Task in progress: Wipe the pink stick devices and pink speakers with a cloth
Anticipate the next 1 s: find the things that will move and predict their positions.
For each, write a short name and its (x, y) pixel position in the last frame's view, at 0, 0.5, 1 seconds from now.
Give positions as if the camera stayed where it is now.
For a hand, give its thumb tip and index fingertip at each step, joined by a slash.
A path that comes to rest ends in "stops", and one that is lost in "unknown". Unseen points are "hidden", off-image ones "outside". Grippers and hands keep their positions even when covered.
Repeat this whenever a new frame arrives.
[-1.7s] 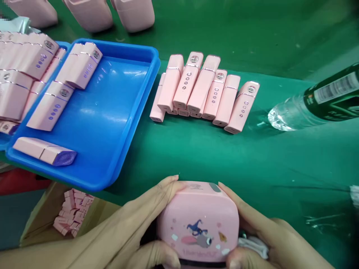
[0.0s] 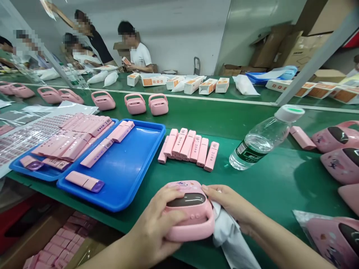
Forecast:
pink speaker with handle: (187, 209) (181, 209) (176, 215)
white cloth: (231, 238) (260, 201) (190, 209)
left hand: (180, 233)/(190, 212) (173, 187)/(182, 178) (176, 181)/(181, 182)
right hand: (201, 187)/(196, 196) (266, 187)/(257, 180) (192, 231)/(183, 207)

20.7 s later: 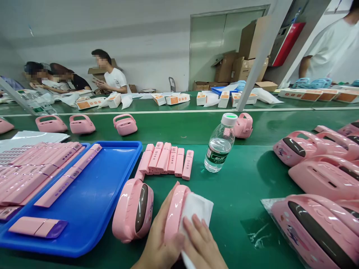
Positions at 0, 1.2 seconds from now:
white cloth: (196, 217) (235, 234)
pink speaker with handle: (177, 220) (191, 251)
left hand: (181, 226)/(177, 188) (166, 210)/(171, 237)
right hand: (187, 261)/(183, 224) (220, 235)/(204, 200)

